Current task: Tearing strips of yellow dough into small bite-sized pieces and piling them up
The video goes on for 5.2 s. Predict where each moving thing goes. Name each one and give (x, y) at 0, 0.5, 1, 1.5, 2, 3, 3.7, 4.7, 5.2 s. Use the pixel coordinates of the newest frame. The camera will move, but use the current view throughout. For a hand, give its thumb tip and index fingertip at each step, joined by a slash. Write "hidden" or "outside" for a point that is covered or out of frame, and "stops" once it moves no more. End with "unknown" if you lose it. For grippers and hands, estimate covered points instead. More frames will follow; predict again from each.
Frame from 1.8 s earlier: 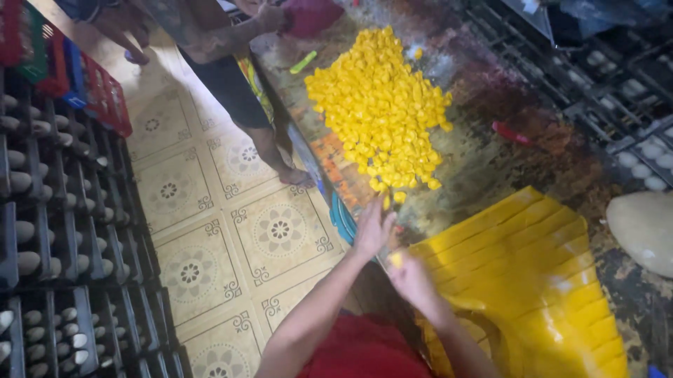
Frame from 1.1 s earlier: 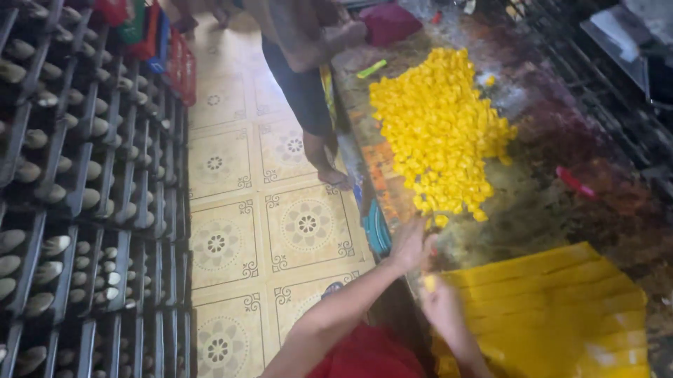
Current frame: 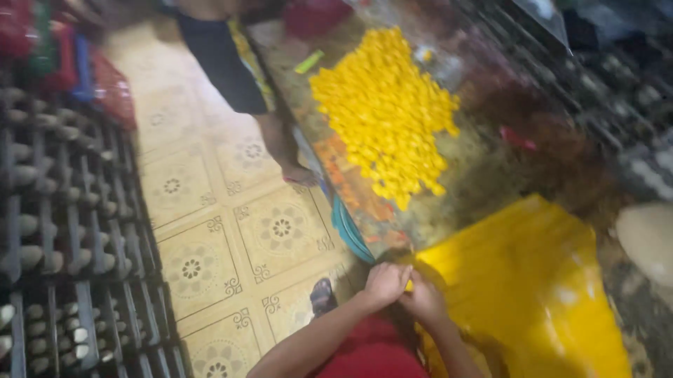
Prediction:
yellow dough strip: (413, 294) (430, 326) (450, 325) (418, 304) (414, 304) (421, 312) (422, 289) (420, 287) (413, 300)
left hand: (410, 267)/(400, 280) (418, 253)/(417, 247) (408, 219)/(398, 231) (417, 267)/(405, 286) (415, 290)/(419, 282) (437, 282)/(428, 293) (423, 273)/(419, 282) (411, 278)/(407, 286) (421, 279)/(415, 284)
right hand: (397, 292)/(407, 273) (404, 270)/(408, 249) (386, 285)/(387, 284) (404, 288)/(409, 289) (413, 278)/(414, 255) (424, 294)/(430, 284) (409, 294)/(414, 282) (415, 286)/(420, 294) (417, 287)/(419, 264)

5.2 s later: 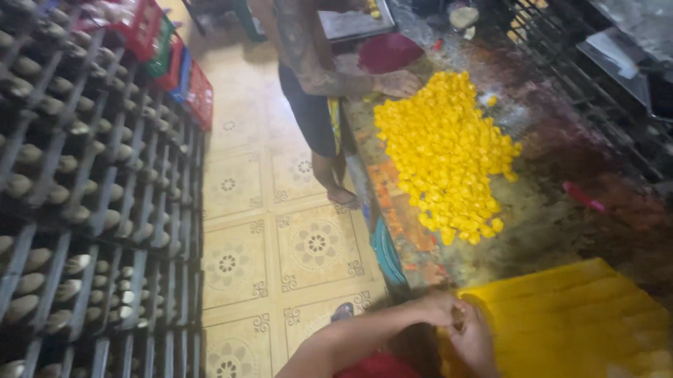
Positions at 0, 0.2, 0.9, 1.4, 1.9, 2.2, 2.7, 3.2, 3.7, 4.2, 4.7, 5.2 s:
yellow dough strip: (446, 338) (449, 361) outside (461, 367) outside outside outside outside (455, 355) outside (457, 376) (442, 300)
left hand: (458, 318)/(450, 322) (447, 317)/(442, 322) (465, 305)/(448, 317) (469, 311)/(474, 292) (462, 271)/(450, 275) (466, 331)/(468, 311) (473, 272)/(454, 283) (453, 302)/(437, 322) (471, 278)/(470, 258) (455, 291)/(439, 303) (448, 307)/(449, 312) (459, 250)/(446, 229)
right hand: (452, 326)/(458, 303) (446, 321)/(450, 333) (444, 320)/(454, 309) (452, 303)/(459, 298) (436, 317)/(441, 319) (439, 311)/(453, 301) (440, 319)/(442, 314) (431, 323)/(442, 310) (450, 303)/(474, 292) (436, 310)/(441, 321) (432, 318)/(449, 301) (433, 296)/(436, 288)

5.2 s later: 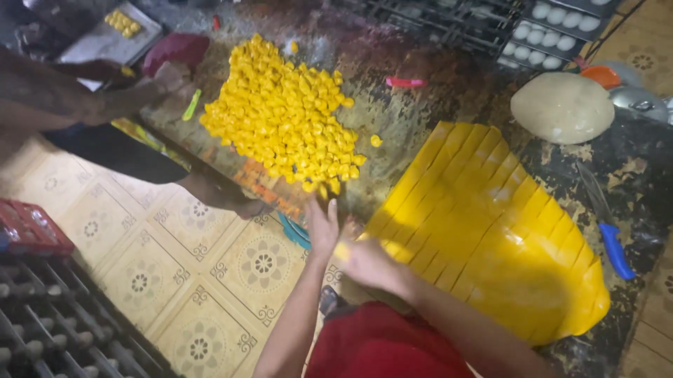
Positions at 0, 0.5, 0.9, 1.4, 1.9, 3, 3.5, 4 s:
yellow dough strip: (345, 252) (365, 275) (324, 272) hidden hidden hidden hidden hidden
yellow dough strip: (406, 176) (406, 176) (406, 176) (406, 176) (406, 176) (402, 168) (326, 212) (328, 196)
left hand: (332, 200)/(314, 190) (361, 249)/(360, 273) (320, 226)/(322, 238) (338, 265)/(343, 259) (370, 216)/(365, 213) (398, 173)/(389, 172) (250, 229)/(257, 221) (257, 210)/(260, 223)
right hand: (335, 255)/(336, 245) (359, 277)/(362, 256) (320, 280)/(326, 271) (328, 255)/(332, 261) (392, 212)/(391, 203) (407, 194)/(409, 189) (319, 230)/(325, 226) (256, 238)/(264, 222)

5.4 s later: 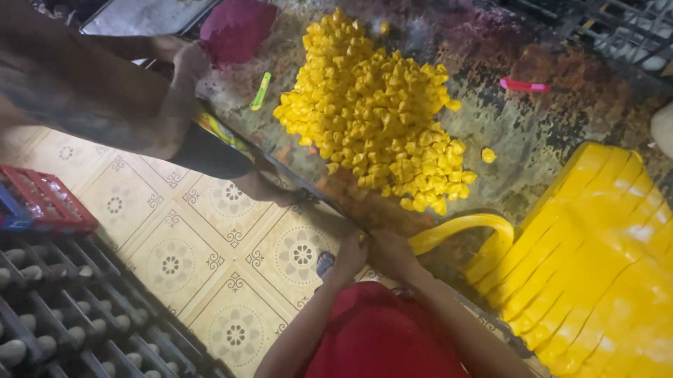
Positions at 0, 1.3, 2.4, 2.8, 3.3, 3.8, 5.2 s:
yellow dough strip: (468, 222) (466, 232) (443, 241) (465, 235) (462, 231) (465, 227) (469, 230)
left hand: (367, 238)/(367, 237) (369, 222)/(366, 238) (354, 196)/(355, 185) (368, 232)/(366, 245) (355, 196)/(344, 180) (368, 219)/(363, 238) (375, 226)/(367, 244)
right hand: (368, 247)/(369, 240) (363, 254)/(370, 248) (357, 245)/(365, 247) (372, 248)/(371, 238) (371, 226)/(375, 225) (363, 250)/(369, 242) (366, 252)/(373, 239)

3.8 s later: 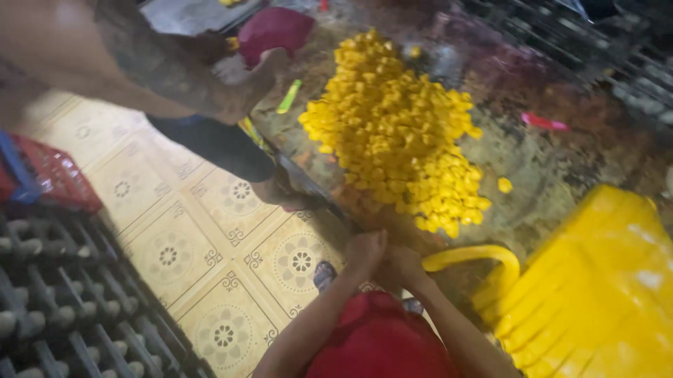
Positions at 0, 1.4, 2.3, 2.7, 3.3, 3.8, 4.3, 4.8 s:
yellow dough strip: (478, 252) (485, 255) (488, 258) (488, 254) (493, 264) stops
left hand: (385, 232)/(377, 250) (391, 240)/(381, 257) (392, 225)/(384, 241) (403, 256)/(408, 234) (421, 234)/(414, 214) (411, 208)/(400, 226) (418, 242)/(403, 252) (419, 258)/(415, 254)
right hand: (375, 262)/(381, 255) (379, 264)/(387, 252) (384, 258)/(391, 256) (389, 267)/(395, 239) (408, 242)/(408, 240) (404, 272)/(401, 268) (400, 266)/(410, 259) (399, 266)/(406, 252)

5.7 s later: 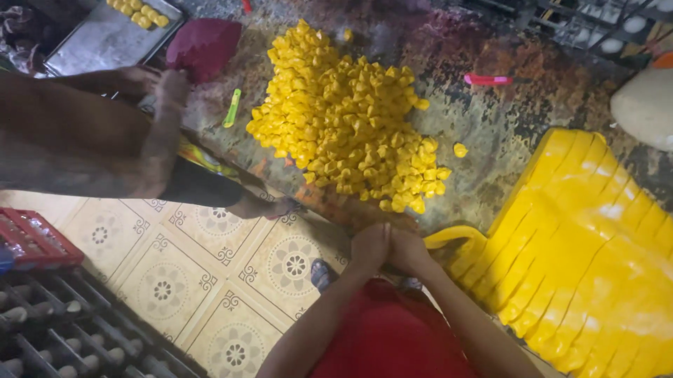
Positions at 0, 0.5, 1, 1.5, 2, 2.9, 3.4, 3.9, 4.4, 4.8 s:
yellow dough strip: (457, 232) (454, 236) (460, 248) (461, 238) (459, 235) (466, 237) (469, 238) (462, 247) (454, 226) (454, 226)
left hand: (392, 223)/(385, 238) (398, 248)/(395, 222) (377, 179)/(367, 179) (398, 213)/(390, 229) (396, 242)/(404, 227) (432, 225)/(421, 233) (436, 230)/(433, 214) (420, 196)/(408, 213) (415, 238)/(416, 227) (422, 155)/(420, 151)
right hand: (381, 248)/(390, 243) (378, 232)/(390, 230) (376, 246)/(377, 252) (384, 240)/(396, 237) (401, 249)/(400, 224) (419, 252)/(429, 241) (427, 234)/(428, 205) (407, 239)/(421, 252) (446, 263)/(440, 246) (436, 248)/(436, 248)

